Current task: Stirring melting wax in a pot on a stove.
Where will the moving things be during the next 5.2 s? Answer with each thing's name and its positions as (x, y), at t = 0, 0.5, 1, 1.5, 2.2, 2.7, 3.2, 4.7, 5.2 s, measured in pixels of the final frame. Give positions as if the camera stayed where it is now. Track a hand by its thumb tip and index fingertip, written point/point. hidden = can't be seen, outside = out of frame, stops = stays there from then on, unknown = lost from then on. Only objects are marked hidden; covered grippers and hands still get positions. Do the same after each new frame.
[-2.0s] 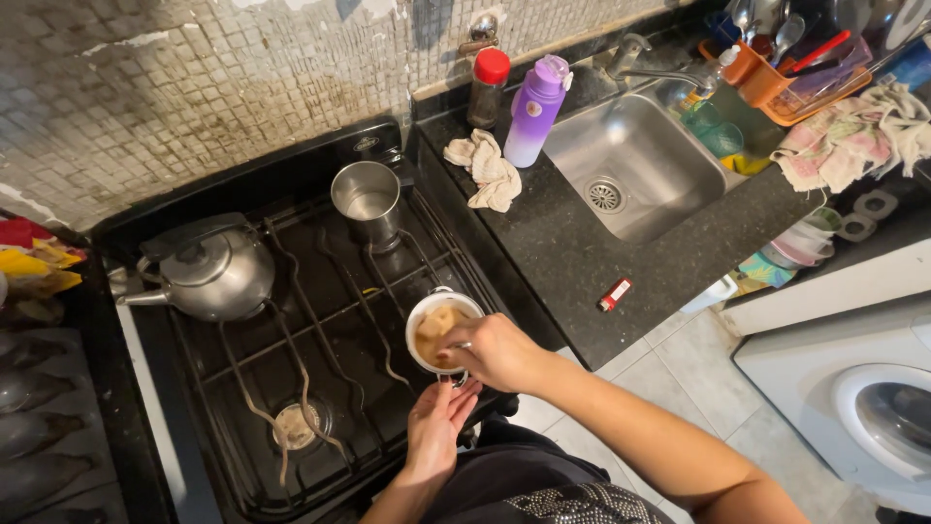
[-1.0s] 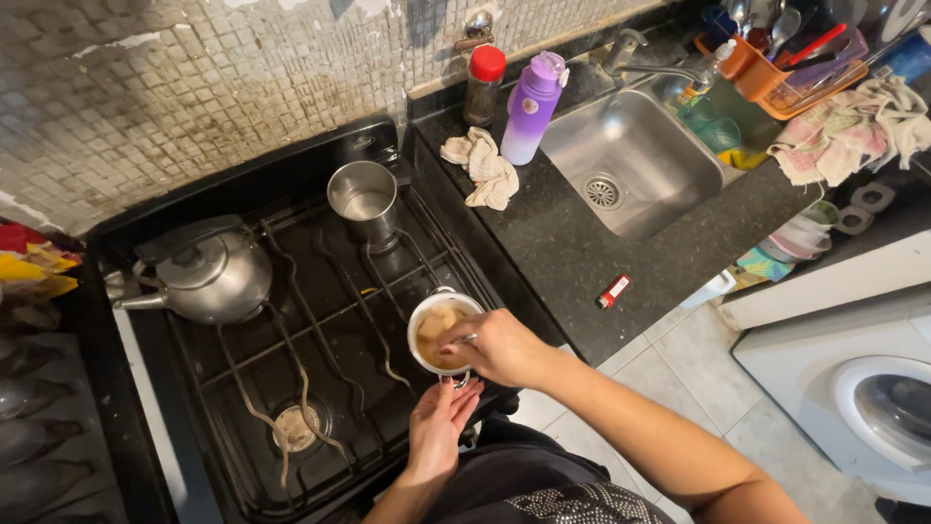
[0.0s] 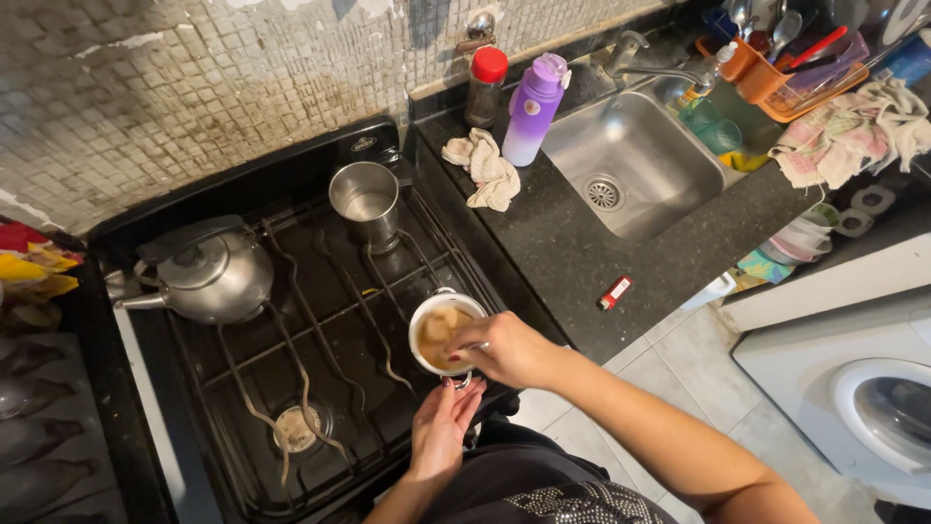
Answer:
metal spoon: (468, 346) (458, 348) (466, 346) (468, 329) (456, 336) (470, 343) (455, 341) (462, 340) (471, 325)
right hand: (463, 358)/(453, 350) (453, 353)/(446, 345) (461, 360)/(451, 349) (472, 341)/(468, 335) (455, 344)/(445, 336) (467, 355)/(457, 347) (453, 347)/(444, 339) (457, 350)/(448, 342) (471, 344)/(464, 338)

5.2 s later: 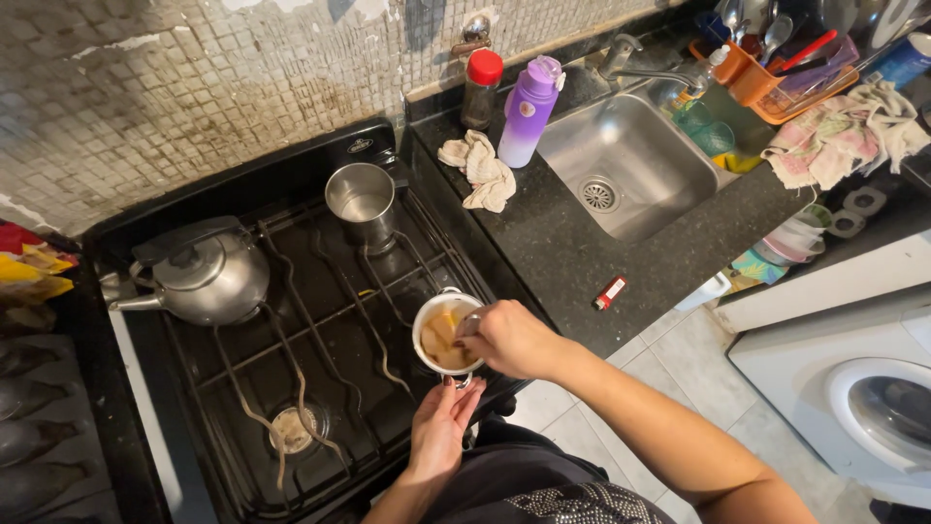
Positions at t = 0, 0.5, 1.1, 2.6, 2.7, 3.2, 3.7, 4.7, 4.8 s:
metal spoon: (468, 325) (463, 341) (461, 342) (488, 319) (489, 326) (498, 338) (499, 326) (521, 331) (531, 328)
right hand: (469, 343)/(462, 338) (460, 351)/(449, 343) (458, 355)/(448, 349) (486, 322)/(477, 317) (484, 329)/(477, 325) (489, 345)/(482, 342) (493, 327)/(486, 321) (509, 337)/(504, 331) (517, 331)/(509, 326)

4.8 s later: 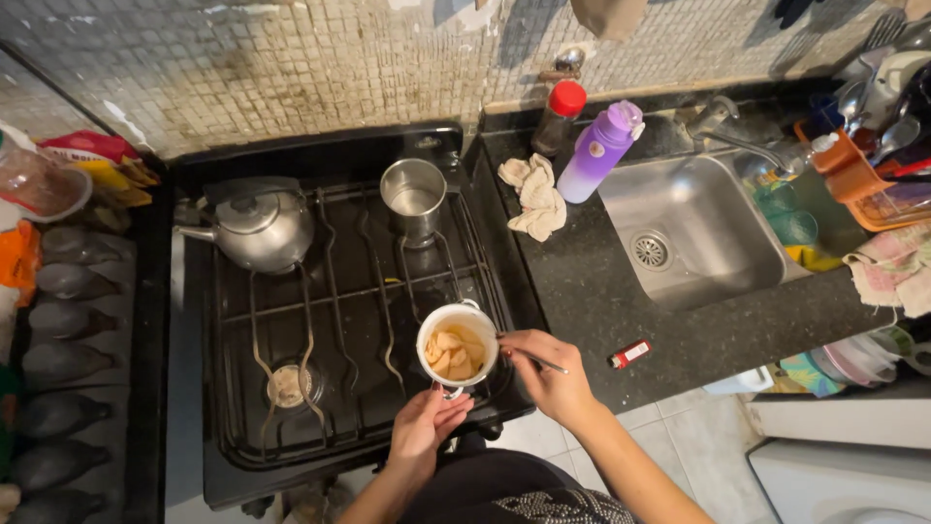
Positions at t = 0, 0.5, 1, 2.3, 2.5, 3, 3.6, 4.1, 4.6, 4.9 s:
metal spoon: (524, 355) (490, 355) (501, 359) (468, 355) (474, 343) (468, 363) (469, 356) (493, 361) (502, 347) (504, 333)
right hand: (509, 353)/(503, 346) (485, 359)/(479, 348) (487, 360)/(483, 355) (455, 361)/(453, 355) (466, 343)/(459, 337) (456, 365)/(452, 359) (455, 361)/(452, 355) (482, 361)/(479, 356) (489, 349)/(485, 344) (491, 331)/(490, 327)

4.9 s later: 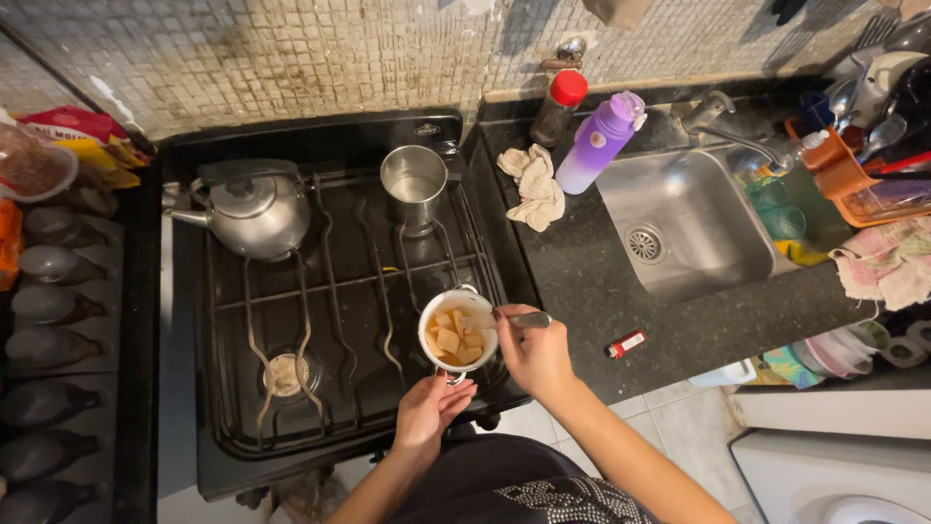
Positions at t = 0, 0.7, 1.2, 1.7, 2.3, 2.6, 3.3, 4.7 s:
metal spoon: (512, 320) (493, 318) (501, 343) (502, 329) (491, 357) (489, 354) (492, 344) (474, 327)
right hand: (499, 318)/(498, 315) (483, 318)/(482, 315) (494, 342)/(489, 335) (494, 336)/(499, 340) (483, 356)/(482, 352) (472, 353)/(470, 347) (485, 350)/(482, 344) (465, 331)/(461, 327)

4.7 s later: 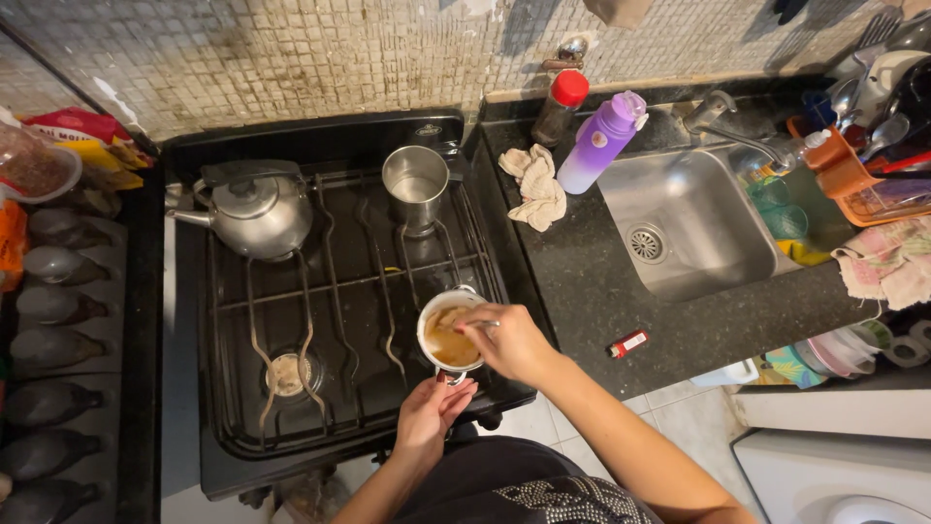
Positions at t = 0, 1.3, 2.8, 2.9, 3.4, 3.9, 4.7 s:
metal spoon: (474, 325) (515, 340) (503, 316) (495, 313) (481, 312) (477, 335) (489, 322)
right hand: (466, 329)/(461, 325) (510, 343)/(506, 343) (490, 323)/(487, 324) (482, 317)/(481, 315) (476, 320)/(476, 317) (463, 340)/(463, 337) (480, 324)/(483, 325)

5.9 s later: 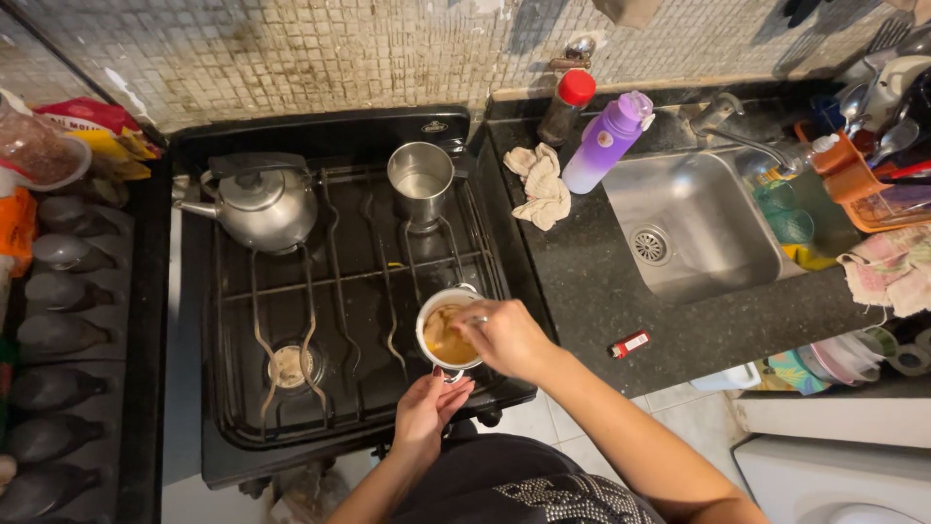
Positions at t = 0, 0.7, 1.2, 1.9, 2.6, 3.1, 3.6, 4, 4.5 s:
metal spoon: (470, 322) (487, 345) (470, 336) (494, 331) (479, 318) (487, 331) (473, 307) (464, 322) (463, 330)
right hand: (464, 328)/(463, 325) (483, 349)/(477, 341) (464, 341)/(458, 335) (488, 337)/(483, 332) (474, 325)/(469, 319) (477, 342)/(479, 341) (469, 317)/(464, 313) (456, 333)/(465, 336) (456, 341)/(464, 343)

